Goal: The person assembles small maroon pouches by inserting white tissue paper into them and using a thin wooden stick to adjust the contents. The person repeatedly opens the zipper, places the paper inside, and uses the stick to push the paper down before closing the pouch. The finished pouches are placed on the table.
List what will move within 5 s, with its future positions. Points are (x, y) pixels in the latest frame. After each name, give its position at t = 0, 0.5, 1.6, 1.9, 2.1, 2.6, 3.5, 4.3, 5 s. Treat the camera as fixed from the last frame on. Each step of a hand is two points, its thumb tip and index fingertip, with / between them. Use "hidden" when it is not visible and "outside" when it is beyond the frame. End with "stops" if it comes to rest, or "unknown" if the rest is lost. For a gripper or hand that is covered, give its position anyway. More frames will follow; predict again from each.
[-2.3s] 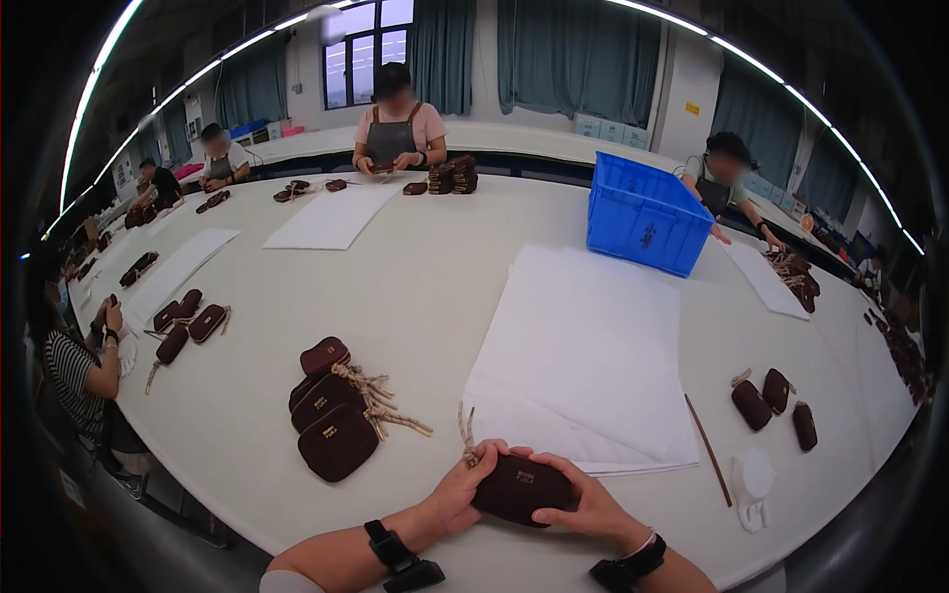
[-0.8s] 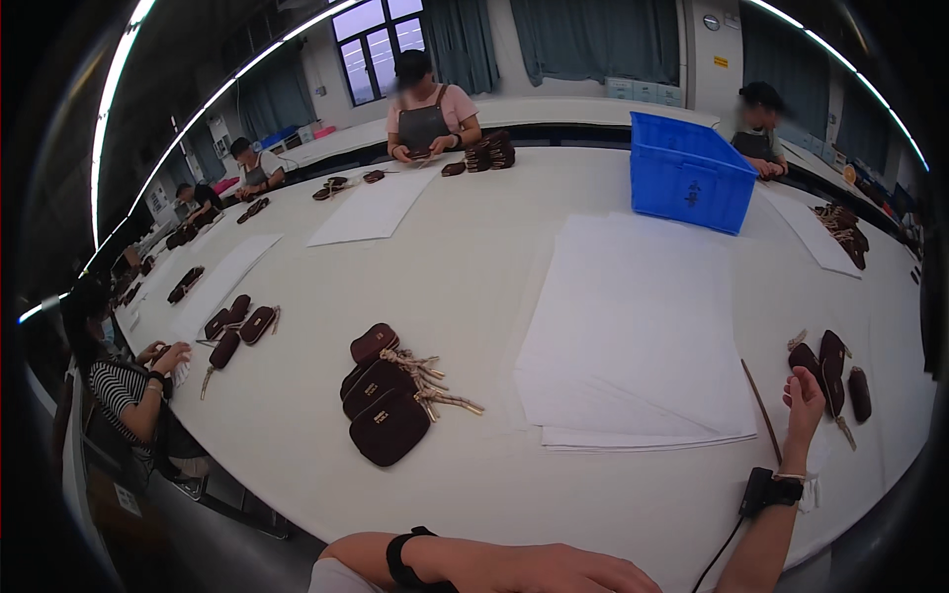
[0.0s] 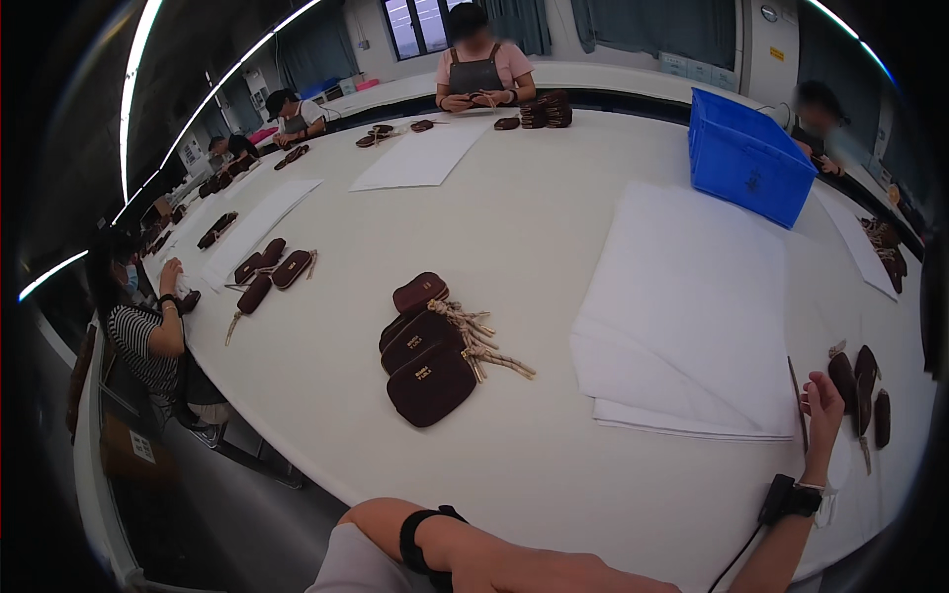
maroon zipper pouch: (432, 385) (427, 374) (617, 476) (626, 482) (628, 477) (636, 470) (641, 488) (628, 504) (625, 507)
left hand: outside (441, 394)/(426, 343) (589, 456)/(607, 445) (594, 467)/(598, 469) (591, 469)/(596, 472) (583, 475)/(599, 477) (595, 500)/(617, 501) (632, 484)/(636, 489) (635, 489)/(640, 492)
right hand: (812, 384)/(810, 376) (795, 385)/(792, 378) (637, 482)/(621, 449) (643, 492)/(631, 456) (642, 493)/(637, 456) (666, 467)/(658, 448) (660, 479)/(661, 460) (692, 369)/(693, 337) (689, 367)/(689, 336)

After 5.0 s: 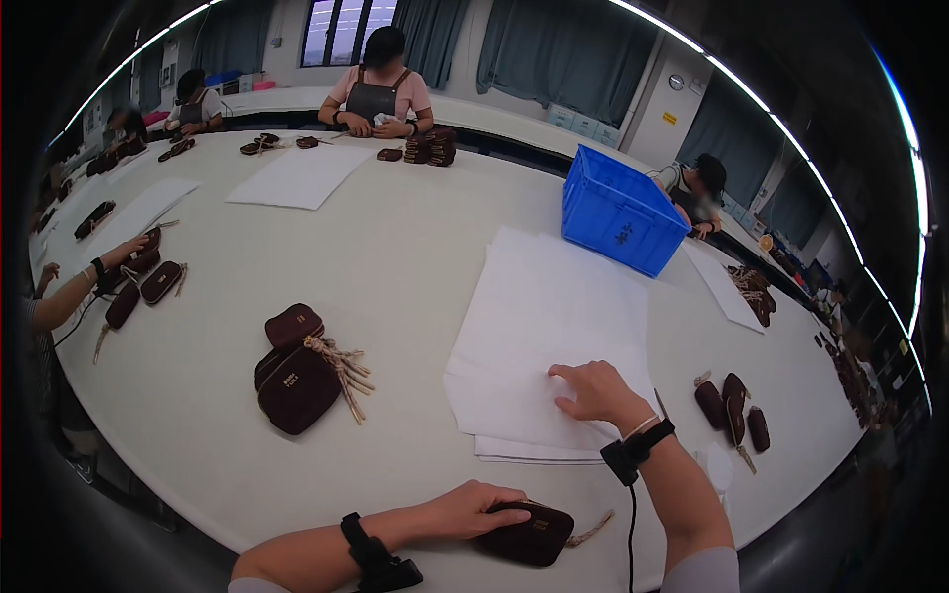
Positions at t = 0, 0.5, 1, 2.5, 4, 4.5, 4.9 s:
maroon zipper pouch: (525, 532) (525, 531) (524, 531) (519, 528) (532, 531) (517, 556) hidden
white tissue paper sheet: (552, 338) (549, 337) (550, 337) (555, 330) (594, 369) (654, 440) (529, 422)
left hand: (529, 516)/(531, 517) (530, 516)/(530, 518) (529, 515)/(530, 518) (518, 512)/(523, 511) (504, 544)/(529, 533) (482, 568)/(515, 565) (470, 574)/(485, 556)
right hand: (558, 403)/(556, 375) (561, 398)/(553, 374) (561, 391)/(559, 381) (580, 375)/(575, 380) (653, 410)/(657, 394) (646, 488)/(655, 460) (543, 577)/(539, 565)

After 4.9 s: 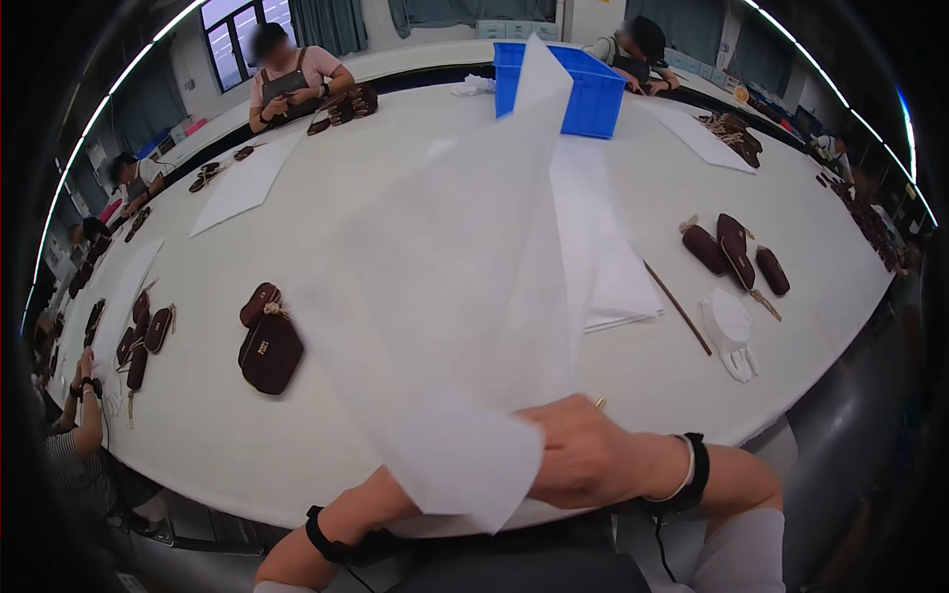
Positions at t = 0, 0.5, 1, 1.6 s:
white tissue paper sheet: (452, 304) (450, 323) (429, 367) (430, 380)
left hand: (463, 488)/(474, 465) (467, 482)/(479, 458) (462, 488)/(476, 452) (461, 508)/(483, 479)
right hand: (496, 475)/(477, 459) (503, 479)/(469, 465) (524, 467)/(505, 461) (515, 537)/(508, 485)

